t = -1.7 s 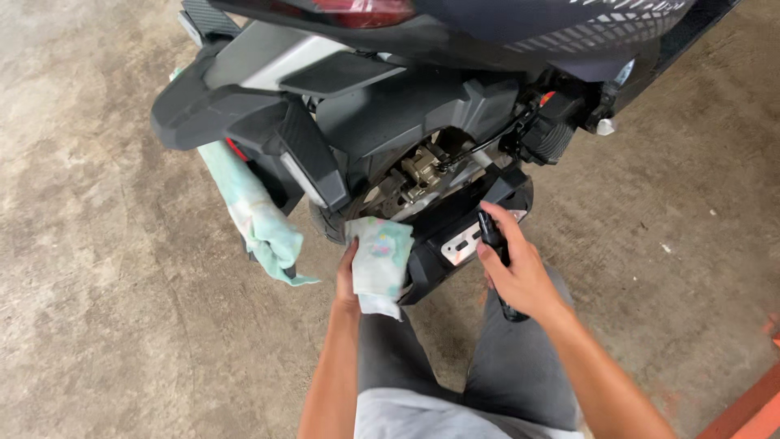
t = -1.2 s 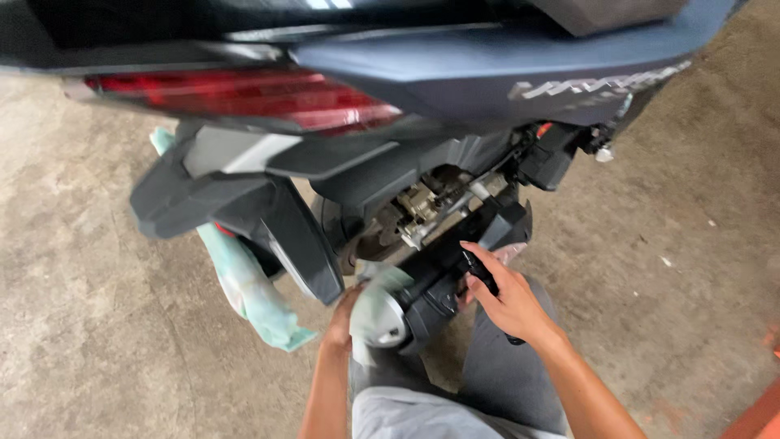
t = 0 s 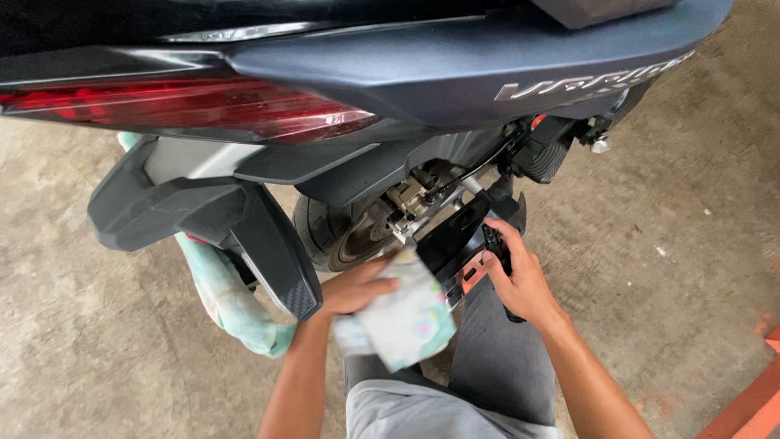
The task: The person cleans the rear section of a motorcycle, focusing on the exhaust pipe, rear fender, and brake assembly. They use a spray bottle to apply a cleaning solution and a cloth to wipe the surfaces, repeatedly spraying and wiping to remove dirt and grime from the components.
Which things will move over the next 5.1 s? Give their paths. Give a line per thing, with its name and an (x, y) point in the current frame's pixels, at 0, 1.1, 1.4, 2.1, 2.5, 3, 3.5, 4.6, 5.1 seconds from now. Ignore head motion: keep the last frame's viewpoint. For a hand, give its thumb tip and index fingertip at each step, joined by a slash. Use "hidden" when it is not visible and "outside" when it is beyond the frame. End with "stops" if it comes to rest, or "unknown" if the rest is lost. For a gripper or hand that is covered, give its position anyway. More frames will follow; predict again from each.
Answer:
white patterned cloth: (406, 315) (478, 254) (496, 241) (498, 202) (482, 234) (403, 237) (394, 305) (368, 268) (382, 188)
black spray bottle: (502, 266) (525, 271) (548, 275) (551, 286) (525, 273) (505, 274) (479, 280) stops
left hand: (394, 287)/(402, 276) (449, 252)/(442, 253) (493, 213)/(481, 225) (492, 201)/(481, 201) (457, 244)/(439, 268) (377, 254)/(401, 256) (372, 298)/(376, 269) (354, 273)/(353, 266) (363, 199)/(335, 157)
right hand: (488, 257)/(492, 221) (516, 256)/(526, 227) (545, 256)/(562, 229) (548, 267)/(566, 239) (521, 255)/(533, 226) (498, 259)/(506, 229) (470, 269)/(473, 236) (468, 262)/(472, 230) (475, 260)/(482, 227)

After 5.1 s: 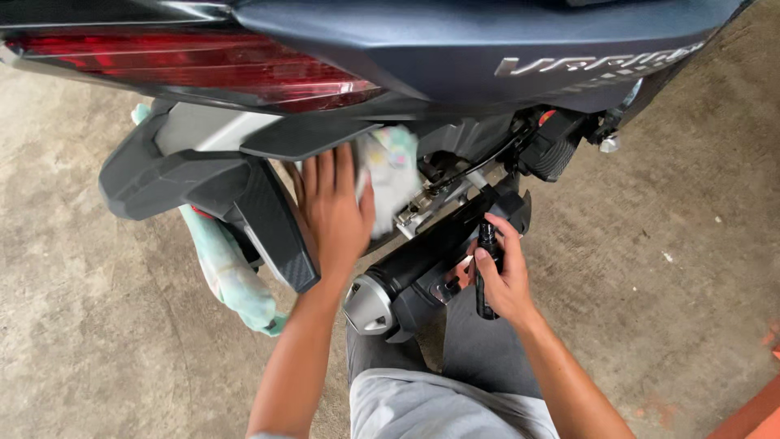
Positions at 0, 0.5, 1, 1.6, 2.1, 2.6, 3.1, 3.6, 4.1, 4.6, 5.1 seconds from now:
white patterned cloth: (388, 173) (361, 205) (365, 232) (439, 167) (402, 177) (459, 159) (409, 174) (476, 162) (420, 188) (465, 160) (453, 177)
black spray bottle: (486, 268) (471, 219) (490, 204) (494, 235) (488, 233) (493, 237) (495, 243) (496, 243) (496, 242) (498, 240) (515, 223)
left hand: (369, 183)/(343, 140) (336, 230)/(322, 194) (331, 264)/(312, 225) (439, 116)/(421, 116) (381, 152)/(353, 143) (472, 111)/(465, 98) (392, 137)/(372, 116) (494, 99)/(482, 91) (416, 155)/(393, 125) (469, 79)/(459, 72) (452, 136)/(447, 133)
right hand: (479, 249)/(487, 216) (457, 221)/(472, 190) (479, 201)/(502, 176) (493, 217)/(513, 189) (485, 216)/(504, 187) (492, 220)/(512, 193) (495, 223)/(516, 196) (497, 224)/(518, 198) (496, 223)/(515, 195) (498, 223)/(518, 197) (518, 207)/(544, 183)

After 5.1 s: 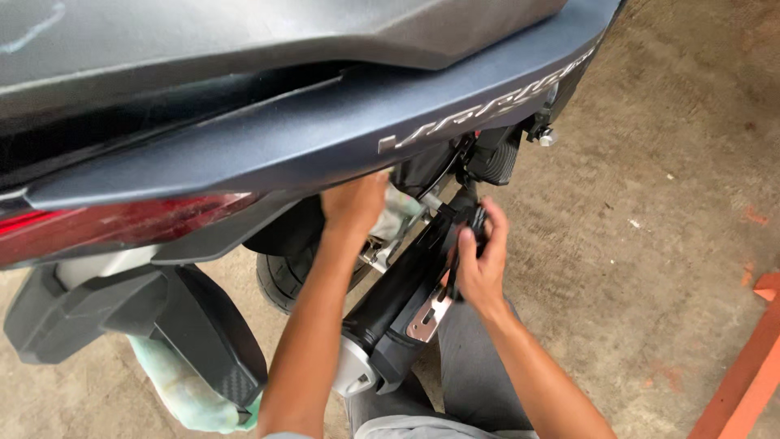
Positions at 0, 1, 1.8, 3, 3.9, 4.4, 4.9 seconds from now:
white patterned cloth: (396, 212) (423, 218) (428, 226) (396, 245) (390, 193) (401, 188) (407, 212)
black spray bottle: (466, 250) (506, 262) (480, 267) stops
left hand: (383, 172)/(379, 168) (429, 174)/(421, 148) (460, 154)/(459, 138) (413, 197)/(427, 184) (431, 185)/(453, 150) (446, 166)/(457, 142) (390, 166)/(375, 150)
right hand: (464, 232)/(484, 203) (508, 242)/(532, 219) (482, 247)/(501, 223) (482, 246)/(502, 223) (482, 244)/(500, 222) (482, 245)/(500, 223) (475, 250)/(493, 225)

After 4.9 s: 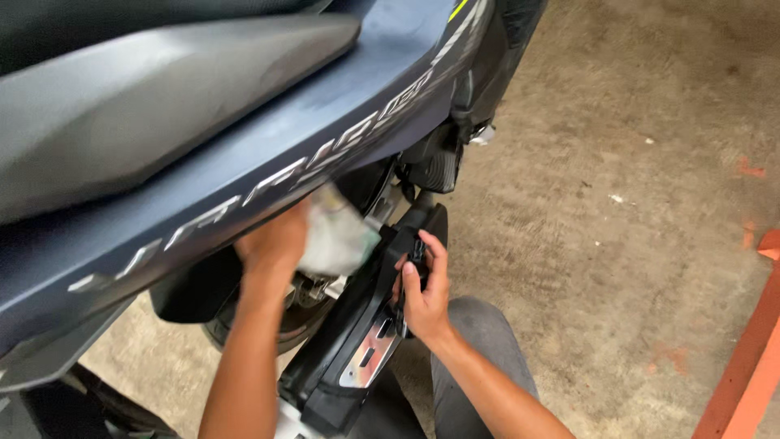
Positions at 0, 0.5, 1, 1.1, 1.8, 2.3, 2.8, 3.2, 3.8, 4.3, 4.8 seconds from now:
white patterned cloth: (334, 234) (286, 246) (264, 258) (261, 266) (215, 285) (218, 295) (226, 295) (238, 285) (229, 292) (230, 297) (252, 296)
black spray bottle: (413, 280) (410, 275) (401, 284) (398, 288) (383, 307) (339, 344) (333, 357) (321, 402) (332, 422) outside outside
left hand: (301, 191)/(285, 174) (230, 220)/(214, 212) (189, 252)/(160, 248) (190, 254)/(160, 246) (211, 286)/(129, 286) (240, 293)/(153, 262) (246, 291)/(156, 268) (249, 275)/(160, 249) (228, 278)/(144, 258) (188, 283)/(159, 255) (211, 280)/(187, 250)
right hand: (408, 265)/(424, 234) (403, 261)/(417, 230) (393, 271)/(403, 236) (386, 269)/(396, 234) (373, 283)/(384, 253) (333, 328)/(326, 310) (325, 343)/(316, 329) (317, 393)/(306, 371) (325, 400)/(321, 375) (289, 427)/(289, 429) outside

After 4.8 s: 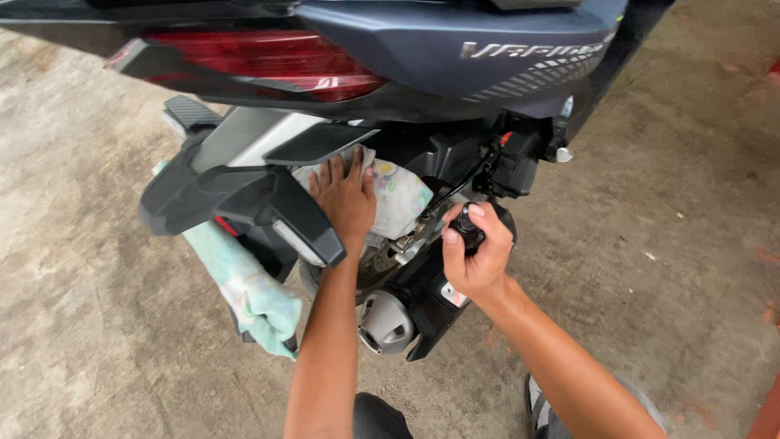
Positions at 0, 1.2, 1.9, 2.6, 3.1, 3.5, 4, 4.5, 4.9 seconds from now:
white patterned cloth: (388, 195) (384, 150) (433, 137) (460, 150) (476, 148) (496, 147) (394, 131) (432, 135) (435, 144)
black spray bottle: (467, 229) (511, 205) (591, 182) (602, 171) (592, 165) (588, 175) (595, 169) (591, 176) (586, 173)
left hand: (367, 171)/(356, 147) (391, 169)/(313, 159) (438, 135)/(399, 142) (438, 138)/(443, 118) (432, 156)/(429, 126) (476, 134)/(445, 134) (438, 113)/(389, 120) (472, 118)/(428, 121) (475, 132)/(438, 126)
right hand: (448, 224)/(475, 205) (492, 203)/(520, 167) (613, 166)/(647, 138) (630, 150)/(665, 125) (605, 148)/(636, 123) (602, 153)/(633, 131) (597, 155)/(627, 130) (602, 161)/(634, 134) (593, 164)/(624, 137)

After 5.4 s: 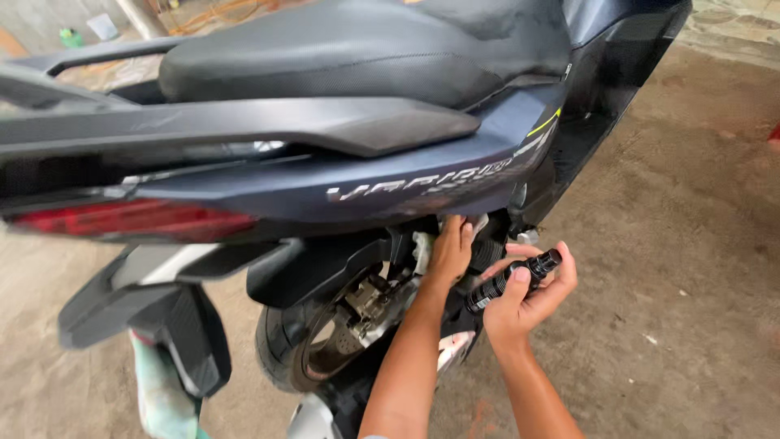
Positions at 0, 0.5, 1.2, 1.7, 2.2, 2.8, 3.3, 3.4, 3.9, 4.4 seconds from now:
white patterned cloth: (429, 244) (465, 253) (452, 253) (475, 263) (491, 273) (523, 282) (507, 275) (500, 274) (483, 253) (462, 258)
black spray bottle: (512, 279) (538, 247) (469, 289) (474, 299) (468, 304) (460, 301) (457, 302) (458, 301) (462, 317) (460, 324)
left hand: (466, 224)/(454, 207) (465, 236)/(462, 235) (447, 272)/(442, 262) (482, 292)/(472, 281) (466, 307)/(468, 294) (477, 300)/(444, 284) (469, 296)/(450, 281) (470, 296)/(452, 280) (477, 311)/(451, 299) (473, 316)/(445, 305)
right hand: (522, 266)/(557, 242) (560, 239)/(592, 224) (465, 279)/(461, 261) (486, 301)/(482, 269) (486, 296)/(499, 275) (536, 289)/(539, 290) (530, 278)/(529, 273) (525, 277)/(524, 272) (476, 270)/(477, 263) (453, 276)/(453, 266)

